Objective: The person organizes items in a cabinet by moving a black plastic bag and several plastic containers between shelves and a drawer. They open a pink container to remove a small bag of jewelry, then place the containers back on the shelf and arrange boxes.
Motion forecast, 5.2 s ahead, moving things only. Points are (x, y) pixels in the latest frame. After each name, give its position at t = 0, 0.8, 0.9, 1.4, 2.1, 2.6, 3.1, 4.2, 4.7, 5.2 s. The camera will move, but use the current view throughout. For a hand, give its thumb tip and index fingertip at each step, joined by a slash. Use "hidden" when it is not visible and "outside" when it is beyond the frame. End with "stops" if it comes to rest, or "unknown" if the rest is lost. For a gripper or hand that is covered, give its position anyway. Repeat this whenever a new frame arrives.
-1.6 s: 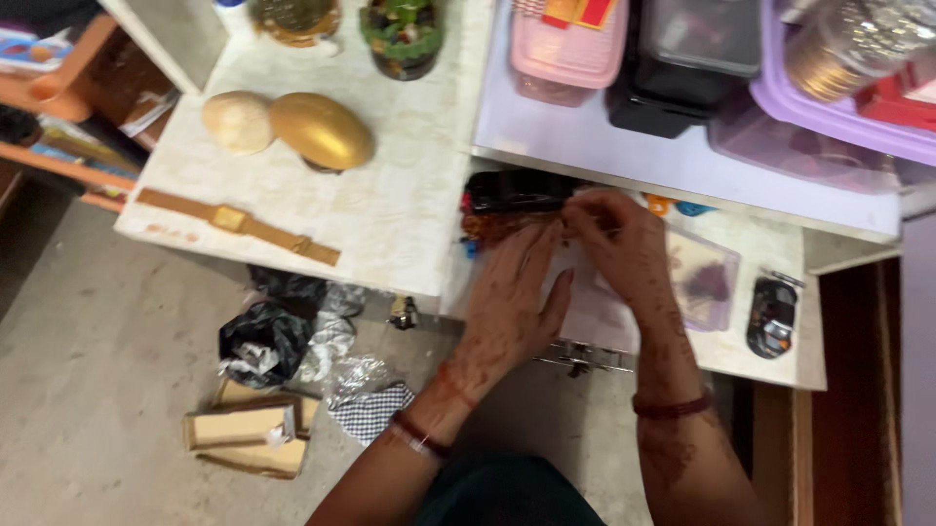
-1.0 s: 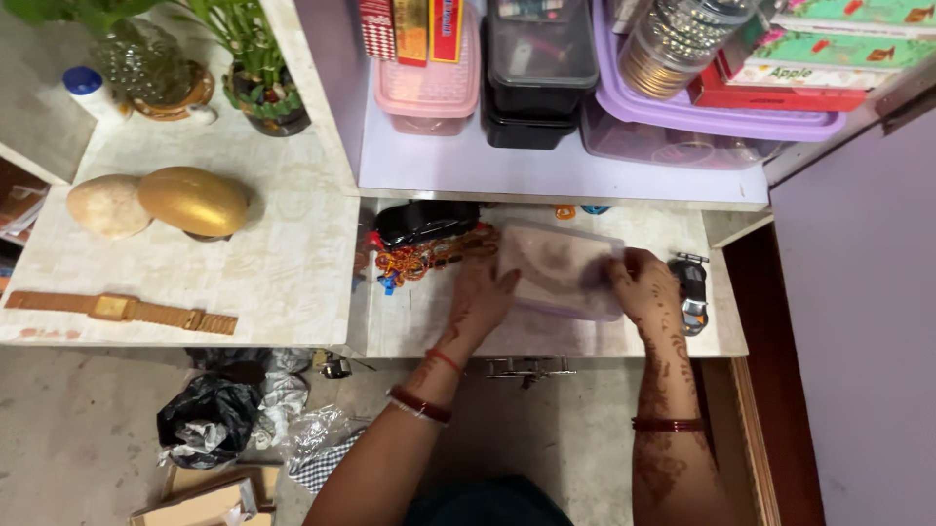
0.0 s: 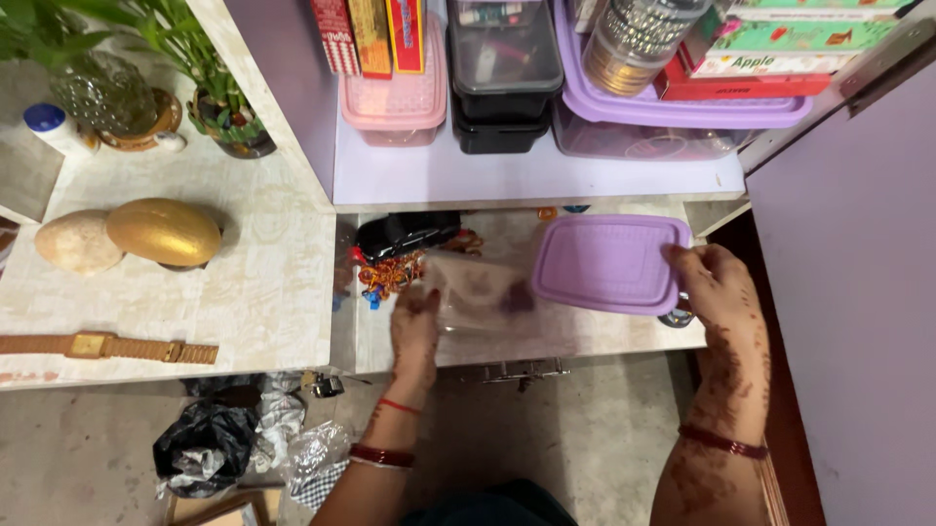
clear container with purple lid: (611, 264) (521, 222) (513, 207) (552, 143) (586, 157) (551, 157) (532, 102) (382, 10) (373, 3) (373, 3)
flat clear jewelry case: (477, 297) (513, 330) stops
red and yellow carton: (408, 35) (408, 35) (408, 35) (408, 35) outside outside (356, 106) (274, 167) (268, 173) (276, 182)
gold carton: (371, 37) (371, 37) (371, 37) (371, 37) outside outside (283, 80) (183, 154) (177, 162) (188, 168)
red and white checkered carton: (336, 35) (336, 35) (336, 35) (336, 35) outside outside (228, 88) (134, 167) (129, 175) (137, 182)
left hand: (436, 294)/(430, 289) (431, 209)/(441, 191) (412, 189)/(430, 176) (459, 18)/outside (448, 16)/outside (437, 31)/outside (390, 163)/(204, 111) (316, 218)/(109, 198) (310, 224)/(112, 203) (315, 228)/(119, 214)
right hand: (669, 247)/(672, 265) (592, 247)/(609, 173) (564, 288)/(589, 149) (555, 226)/(616, 158) (588, 241)/(647, 179) (549, 242)/(612, 183) (536, 194)/(612, 132) (397, 94)/(406, 46) (409, 113)/(399, 118) (394, 102)/(386, 116)

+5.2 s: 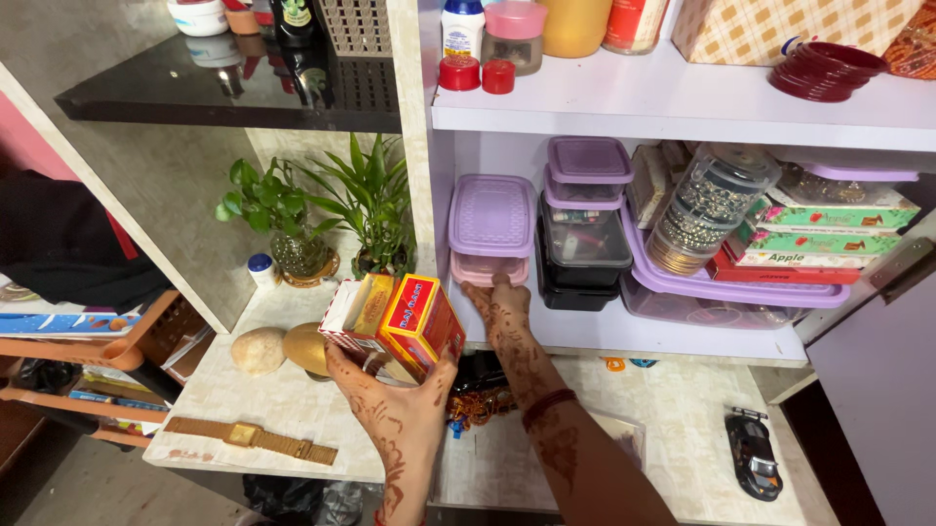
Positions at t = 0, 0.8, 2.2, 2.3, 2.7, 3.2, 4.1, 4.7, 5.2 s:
clear container with purple lid: (493, 218) (493, 218) (493, 218) (493, 218) (493, 218) (493, 218) (515, 214) (513, 216) (506, 214)
red and yellow carton: (421, 323) (438, 322) (530, 171) (529, 170) (532, 180) (502, 291) (453, 364) stops
gold carton: (374, 310) (394, 309) (497, 161) (498, 160) (502, 174) (447, 274) (400, 346) stops
red and white checkered carton: (341, 316) (361, 312) (471, 157) (472, 156) (476, 168) (424, 272) (379, 342) (373, 342) (371, 342)
left hand: (449, 357)/(332, 335) (463, 360)/(347, 336) (547, 201)/(449, 169) (548, 204)/(450, 167) (542, 217)/(460, 177) (529, 326)/(433, 289) (475, 396)/(387, 360) stops
right hand: (496, 273)/(487, 282) (506, 276)/(493, 284) (556, 243)/(557, 218) (553, 244)/(555, 218) (540, 238)/(545, 204) (562, 262)/(556, 250) (462, 285)/(461, 263) (458, 243)/(447, 232) (506, 255)/(504, 227)

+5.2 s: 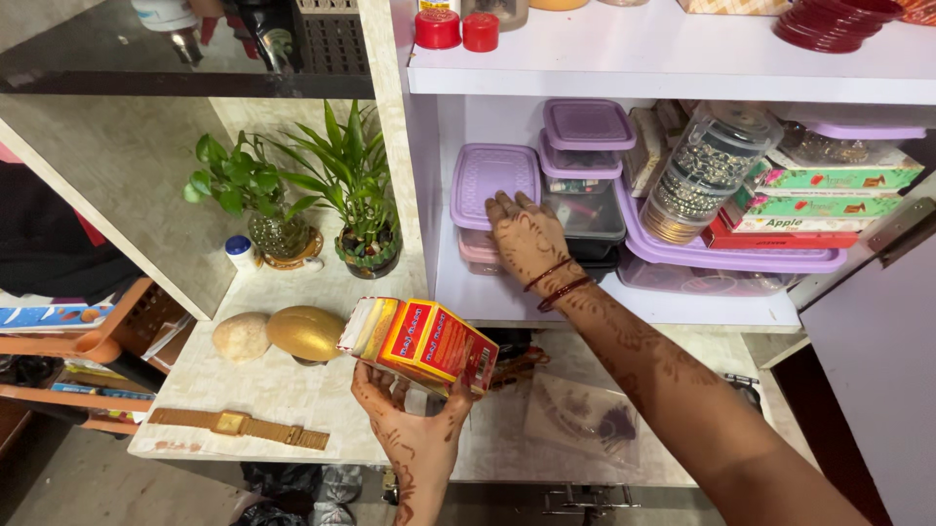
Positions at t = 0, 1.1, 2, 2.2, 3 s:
red and yellow carton: (442, 348) (474, 295) (508, 272) stops
gold carton: (380, 332) (387, 338) (435, 334) (461, 335) (548, 312)
red and white checkered carton: (357, 329) hidden (400, 328) (426, 333) (461, 328)
left hand: (468, 380)/(371, 347) (410, 352)/(358, 339) (453, 367)/(395, 329) (480, 365)/(428, 324) (494, 361)/(449, 322)
right hand: (496, 232)/(492, 202) (484, 327)/(491, 296) (499, 302)/(527, 286) (505, 303)/(538, 279) (527, 333)/(552, 307)

